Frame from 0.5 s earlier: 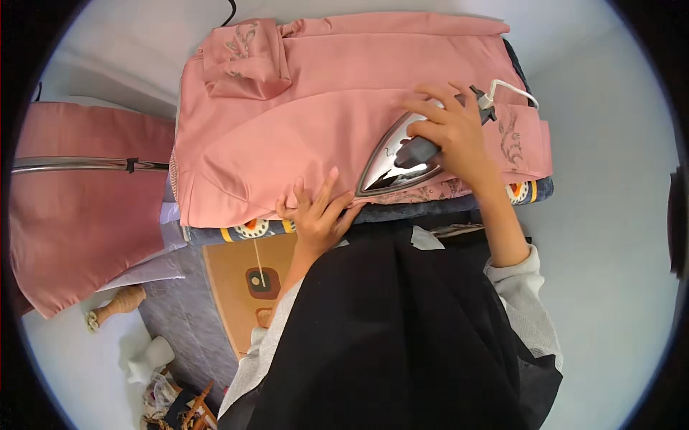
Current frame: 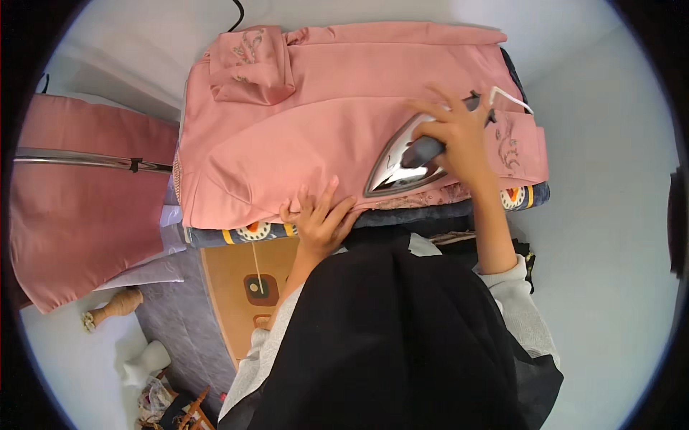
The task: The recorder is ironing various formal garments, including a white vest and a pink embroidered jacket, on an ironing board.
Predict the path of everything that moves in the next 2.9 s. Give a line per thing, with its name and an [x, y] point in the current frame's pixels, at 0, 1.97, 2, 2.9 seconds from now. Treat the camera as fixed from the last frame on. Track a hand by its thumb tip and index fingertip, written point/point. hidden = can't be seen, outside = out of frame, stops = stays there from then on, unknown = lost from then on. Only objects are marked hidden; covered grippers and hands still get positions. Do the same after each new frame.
gray and chrome clothes iron: [422, 154] [330, 148] [327, 150] [516, 76]
right hand: [434, 143]/[424, 138] [310, 125]/[302, 122] [299, 132]/[292, 129] [532, 72]/[538, 48]

